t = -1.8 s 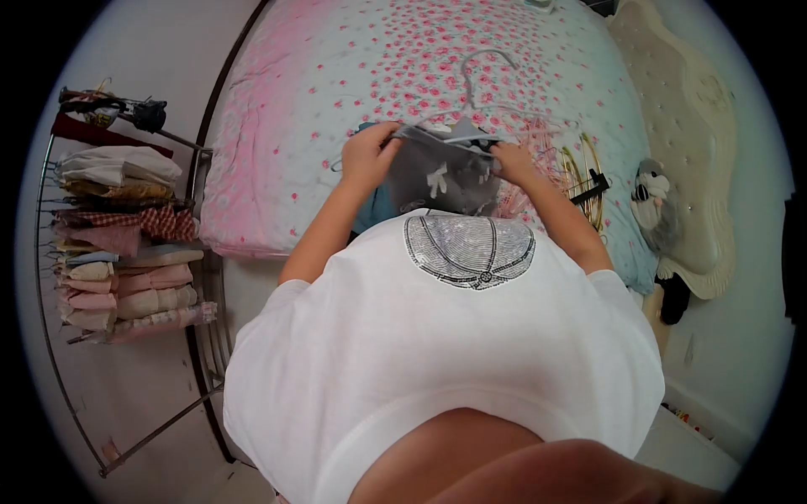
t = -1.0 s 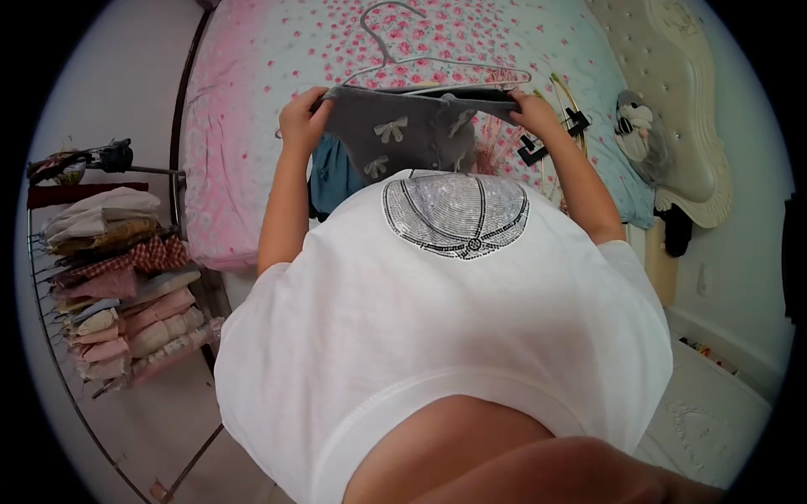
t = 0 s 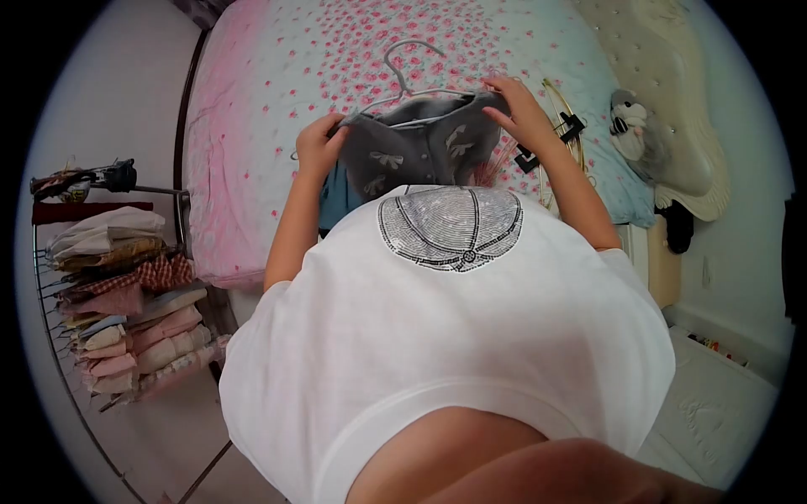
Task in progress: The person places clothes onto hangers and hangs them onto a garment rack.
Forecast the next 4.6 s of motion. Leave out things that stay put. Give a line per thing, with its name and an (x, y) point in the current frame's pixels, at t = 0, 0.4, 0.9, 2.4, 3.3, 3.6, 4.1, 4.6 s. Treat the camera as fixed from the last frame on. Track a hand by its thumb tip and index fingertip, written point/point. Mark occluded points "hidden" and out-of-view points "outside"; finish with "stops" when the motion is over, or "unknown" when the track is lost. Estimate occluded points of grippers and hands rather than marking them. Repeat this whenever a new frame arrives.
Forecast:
gray vest with bows: (419, 149) (421, 152) (426, 150) (416, 141) (433, 167) (433, 186) (442, 206) (437, 214)
light gray hanger: (407, 93) (416, 92) (427, 84) (486, 46) (496, 68) (455, 97) (422, 127) (408, 144)
left hand: (347, 130)/(344, 121) (350, 126)/(347, 117) (345, 117)/(344, 109) (341, 172)/(341, 157) (332, 210)/(327, 209) (315, 183)/(280, 170) (350, 184)/(337, 186) (347, 204)/(336, 211)
right hand: (490, 108)/(490, 80) (490, 109)/(491, 100) (504, 108)/(507, 97) (555, 120)/(565, 132) (571, 137)/(580, 145) (548, 143)/(564, 150) (530, 145)/(536, 140) (519, 148)/(520, 142)

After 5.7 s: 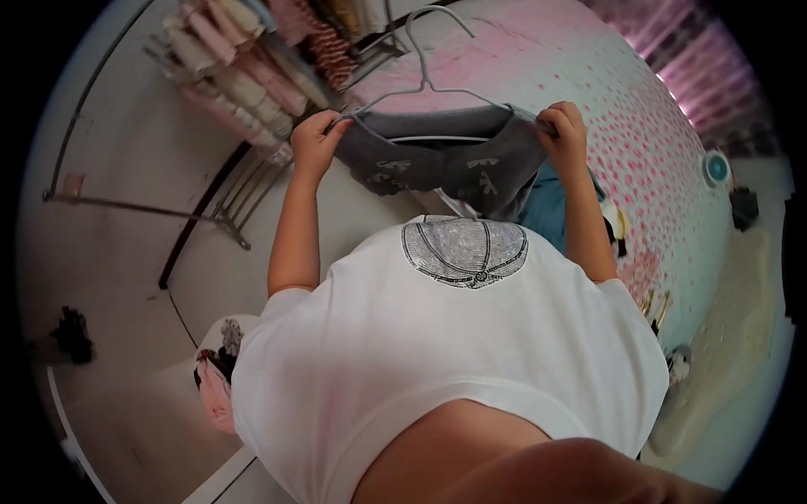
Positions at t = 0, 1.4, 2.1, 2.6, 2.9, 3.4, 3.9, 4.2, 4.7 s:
gray vest with bows: (444, 161) (290, 100) (229, 132) (175, 172) (158, 169) (152, 121) (153, 94) (155, 92) (160, 88)
light gray hanger: (426, 86) (256, 71) (185, 121) (141, 162) (132, 151) (116, 104) (118, 84) (119, 72) (123, 53)
left hand: (351, 121)/(340, 122) (228, 121)/(230, 122) (182, 148)/(180, 149) (143, 187)/(143, 184) (133, 174)/(134, 172) (130, 110)/(130, 107) (128, 66)/(126, 61) (127, 56)/(124, 51) (134, 59)/(132, 58)
right hand: (534, 122)/(544, 112) (309, 35)/(311, 27) (220, 81)/(223, 75) (156, 126)/(155, 122) (145, 116)/(140, 112) (134, 135)/(129, 110) (133, 80)/(130, 69) (128, 67)/(126, 58) (138, 67)/(137, 57)

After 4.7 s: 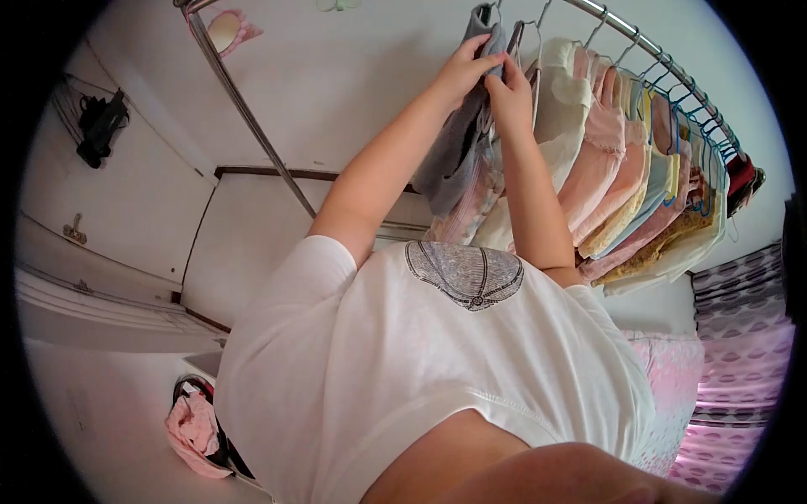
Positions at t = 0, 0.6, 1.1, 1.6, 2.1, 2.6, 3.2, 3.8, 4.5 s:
gray vest with bows: (459, 136) (457, 154) stops
light gray hanger: (497, 13) (496, 34) hidden hidden hidden hidden hidden hidden hidden
left hand: (501, 56)/(491, 38) (488, 73)/(487, 63) (467, 151)/(468, 129) (465, 296)/(479, 271) (510, 380)/(532, 363) (531, 461)/(554, 458) unknown
right hand: (487, 75)/(498, 52) (488, 82)/(490, 63) (467, 152)/(481, 128) (475, 298)/(503, 278) (527, 432)/(553, 431) (508, 496)/outside outside outside outside

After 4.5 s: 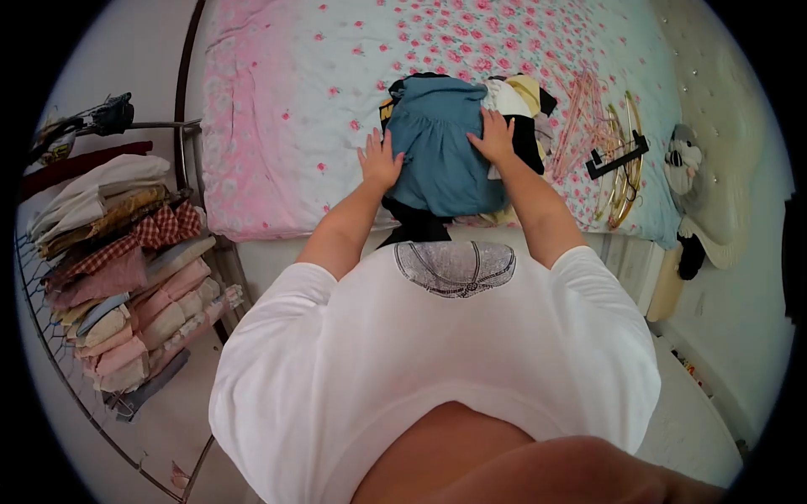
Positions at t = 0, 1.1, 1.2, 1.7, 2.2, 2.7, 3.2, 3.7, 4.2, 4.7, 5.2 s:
teal dress with cream lace trim: (439, 144) (460, 168) (464, 164) (468, 149) (464, 153) (456, 143) (472, 161) (453, 141) (468, 148) (491, 153) (504, 140)
left hand: (402, 154)/(387, 130) (434, 135)/(451, 134) (439, 132)/(458, 133) (452, 135)/(463, 121) (504, 115)/(505, 104) (467, 91)/(472, 76) (457, 116)/(442, 96) (476, 168)/(469, 147) (452, 161)/(447, 152) (481, 142)/(470, 132) (483, 113)/(472, 108)
right hand: (469, 137)/(485, 105) (505, 140)/(512, 106) (499, 132)/(502, 102) (536, 110)/(529, 94) (545, 132)/(561, 108) (512, 137)/(517, 118) (551, 163)/(554, 148) (531, 160)/(537, 153) (571, 170)/(576, 170) (579, 154)/(586, 147) (595, 136)/(604, 136)

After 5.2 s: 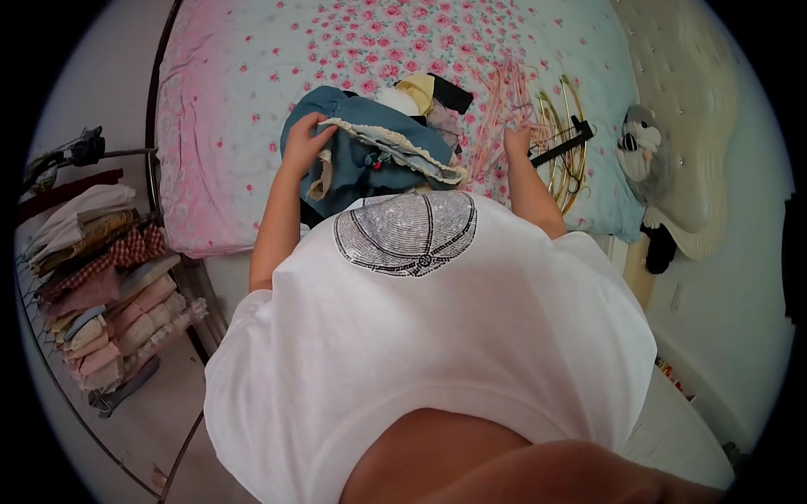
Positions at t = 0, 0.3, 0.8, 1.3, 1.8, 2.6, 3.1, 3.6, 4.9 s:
teal dress with cream lace trim: (366, 149) (363, 133) (360, 128) (369, 130) (374, 135) (380, 141) (367, 154) (358, 163) (346, 170)
bunch of pink hangers: (507, 103) (504, 98) (506, 103) (503, 104) (511, 109) (512, 120) (522, 106) (509, 100) (491, 98)
left hand: (335, 128)/(327, 125) (331, 116)/(325, 115) (335, 110)/(328, 108) (337, 117)/(332, 116) (338, 130)/(331, 131) (346, 141)/(341, 140) (346, 145)/(339, 143) (346, 149)/(338, 148) (341, 156)/(331, 154)
right hand: (507, 125)/(521, 124) (505, 115)/(510, 125) (522, 112)/(516, 112) (485, 122)/(480, 130) (507, 149)/(511, 153) (499, 165)/(490, 172) (508, 162)/(511, 157) (507, 132)/(494, 131) (479, 134)/(481, 123)

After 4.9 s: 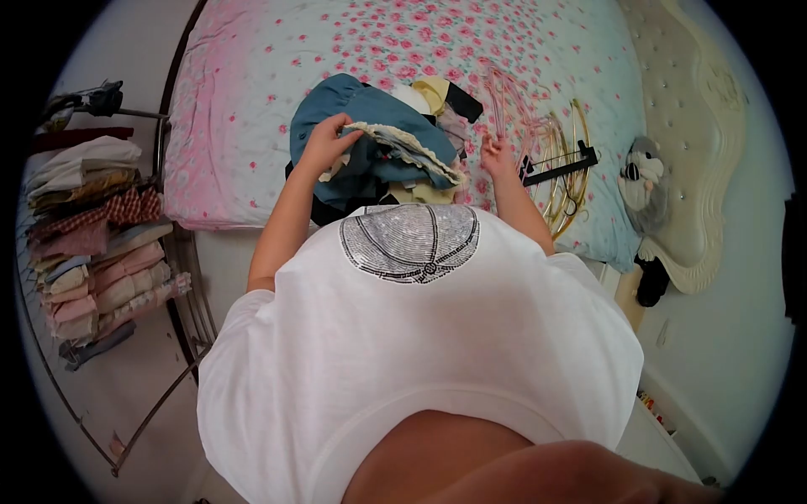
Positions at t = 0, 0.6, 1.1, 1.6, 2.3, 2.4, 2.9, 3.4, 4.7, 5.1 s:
teal dress with cream lace trim: (366, 139) (360, 136) (362, 138) (358, 133) (354, 118) stops
bunch of pink hangers: (507, 107) (511, 106) (490, 111) (484, 97) (490, 98) (487, 93) (481, 97) (479, 109) (483, 133) (483, 139)
pink plastic hanger: hidden hidden hidden hidden (477, 112) (477, 116) (453, 105) (408, 88) (445, 96) (436, 86)
left hand: (359, 132)/(350, 130) (358, 133)/(351, 131) (374, 129)/(364, 127) (365, 131)/(356, 131) (451, 132)/(445, 117) (455, 153)/(449, 127) (437, 129)/(424, 132) (368, 123)/(354, 143) (416, 110)/(415, 126) (401, 97)/(402, 113)
right hand: (491, 140)/(494, 131) (504, 159)/(510, 148) (495, 167)/(493, 155) (479, 122)/(479, 115) (451, 127)/(456, 120) (455, 135)/(455, 127) (444, 106)/(428, 114) (470, 135)/(496, 123) (496, 139)/(489, 150) (503, 138)/(491, 137)

